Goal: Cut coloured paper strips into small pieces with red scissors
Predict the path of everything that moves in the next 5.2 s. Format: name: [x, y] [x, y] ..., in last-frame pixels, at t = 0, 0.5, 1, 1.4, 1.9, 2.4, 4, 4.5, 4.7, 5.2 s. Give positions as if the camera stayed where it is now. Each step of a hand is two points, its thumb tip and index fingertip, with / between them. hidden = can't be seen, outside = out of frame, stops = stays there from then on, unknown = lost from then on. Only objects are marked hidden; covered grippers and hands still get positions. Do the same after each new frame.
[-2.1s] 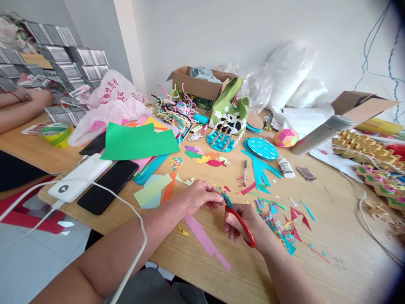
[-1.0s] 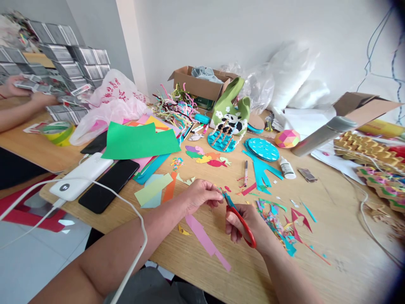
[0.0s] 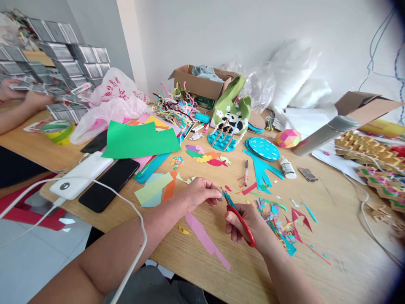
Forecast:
red scissors: [238, 215] [237, 216] [237, 217] [237, 215] [230, 219] [236, 214] hidden [237, 214] stops
small teal paper strip: [229, 200] [230, 200] [231, 203] [234, 203] [230, 206] [225, 176] [222, 184] [224, 189] [220, 194] [218, 197]
left hand: [224, 195]/[221, 196] [224, 196]/[221, 197] [221, 195]/[220, 196] [217, 194]/[217, 194] [223, 202]/[231, 203] [220, 183]/[220, 183] [222, 186]/[214, 183] [226, 192]/[215, 186] [228, 195]/[222, 188] [229, 196]/[226, 196]
right hand: [221, 217]/[229, 225] [221, 217]/[229, 225] [219, 219]/[230, 226] [218, 214]/[230, 220] [231, 208]/[235, 213] [224, 204]/[234, 209] unknown

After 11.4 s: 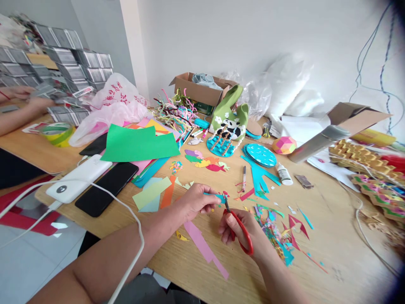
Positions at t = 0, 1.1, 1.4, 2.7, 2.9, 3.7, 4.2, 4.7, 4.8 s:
small teal paper strip: [216, 197] [214, 193] [214, 193] [215, 192] [215, 192] [219, 190] [222, 190] stops
right hand: [224, 214]/[223, 230] [223, 215]/[223, 232] [221, 216]/[223, 232] [220, 217]/[221, 231] [220, 218]/[222, 232] [219, 218]/[222, 232] [217, 221]/[223, 232] stops

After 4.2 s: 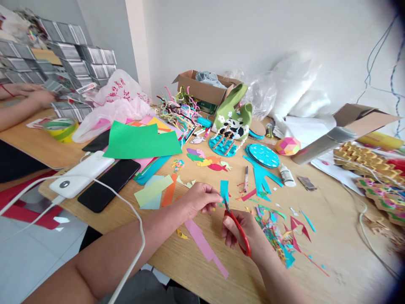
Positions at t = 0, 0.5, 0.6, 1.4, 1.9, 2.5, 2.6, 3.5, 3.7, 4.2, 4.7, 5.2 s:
small teal paper strip: [224, 190] [225, 192] [226, 192] [228, 191] [230, 192] [234, 195] [235, 195] [235, 205] [236, 205] [236, 207] stops

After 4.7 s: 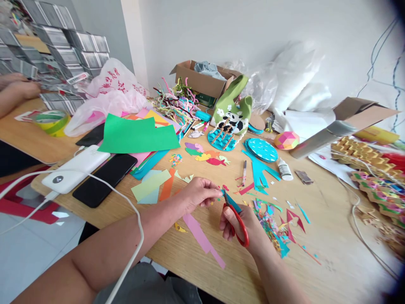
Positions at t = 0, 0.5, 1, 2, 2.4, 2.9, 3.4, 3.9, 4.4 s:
right hand: [219, 209]/[222, 221] [218, 213]/[222, 218] [216, 213]/[223, 223] [217, 218]/[222, 224] [218, 217]/[222, 225] stops

